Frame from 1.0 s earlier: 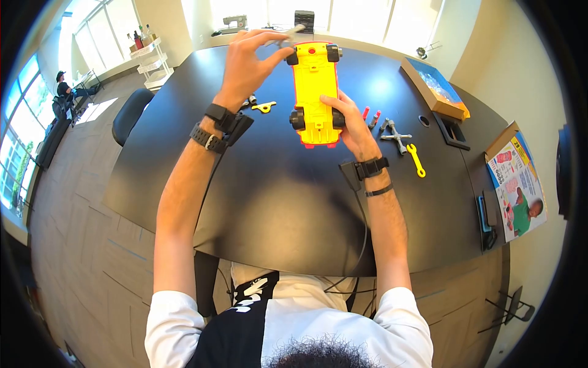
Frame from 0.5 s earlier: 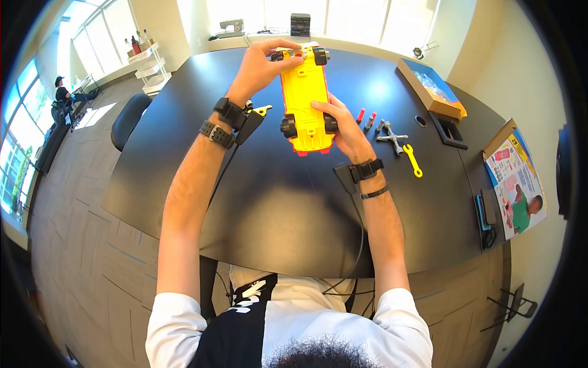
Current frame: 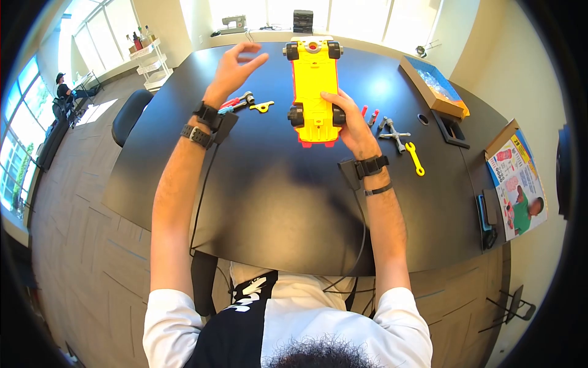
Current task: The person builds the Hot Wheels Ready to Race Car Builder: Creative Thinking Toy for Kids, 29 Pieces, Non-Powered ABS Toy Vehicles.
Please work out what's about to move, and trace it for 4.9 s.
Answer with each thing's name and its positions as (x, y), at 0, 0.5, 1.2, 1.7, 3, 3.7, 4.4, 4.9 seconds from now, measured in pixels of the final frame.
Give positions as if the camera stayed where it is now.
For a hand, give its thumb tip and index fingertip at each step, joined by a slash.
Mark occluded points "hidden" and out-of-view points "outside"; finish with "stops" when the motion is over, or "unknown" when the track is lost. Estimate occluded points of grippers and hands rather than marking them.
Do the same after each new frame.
gray plastic screw: hidden (226, 126) (253, 54) (297, 45) (311, 47) stops
left hand: (267, 57)/(260, 45) (226, 124)/(219, 119) (264, 52)/(255, 41) (309, 51)/(305, 32) (310, 48)/(289, 21) (313, 47)/(290, 21) (314, 50)/(310, 33) (313, 52)/(311, 38)

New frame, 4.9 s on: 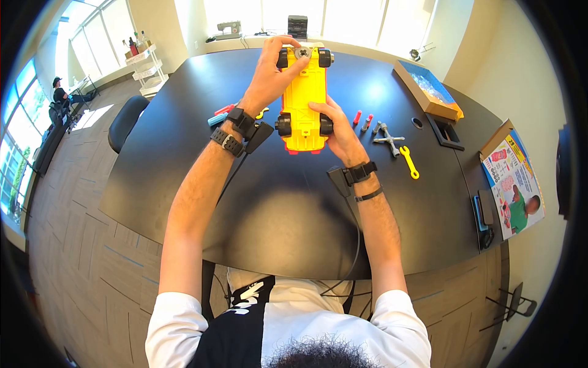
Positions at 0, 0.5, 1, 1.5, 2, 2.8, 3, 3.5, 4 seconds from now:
red and yellow toy car: (304, 99) (302, 104) (302, 104) (314, 94) (298, 108) (303, 144) (311, 150) (275, 85) (325, 100)
gray plastic bumper piece: (308, 45) (309, 50) (308, 50) (314, 67) hidden hidden hidden hidden hidden
gray plastic screw: (303, 53) (302, 58) (301, 59) (313, 78) hidden hidden hidden hidden hidden
left hand: (304, 60)/(303, 45) (303, 61)/(299, 46) (303, 64)/(303, 50) (270, 50)/(272, 50) (287, 102)/(293, 94) (287, 137)/(303, 131) (294, 157)/(309, 136) (281, 111)/(277, 79) (281, 109)/(307, 103)
right hand: (312, 100)/(306, 89) (311, 102)/(303, 93) (309, 105)/(303, 93) (317, 117)/(320, 88) (334, 108)/(336, 94) (337, 94)/(332, 95) (330, 93)/(324, 89) (335, 110)/(314, 135) (343, 86)/(344, 84)

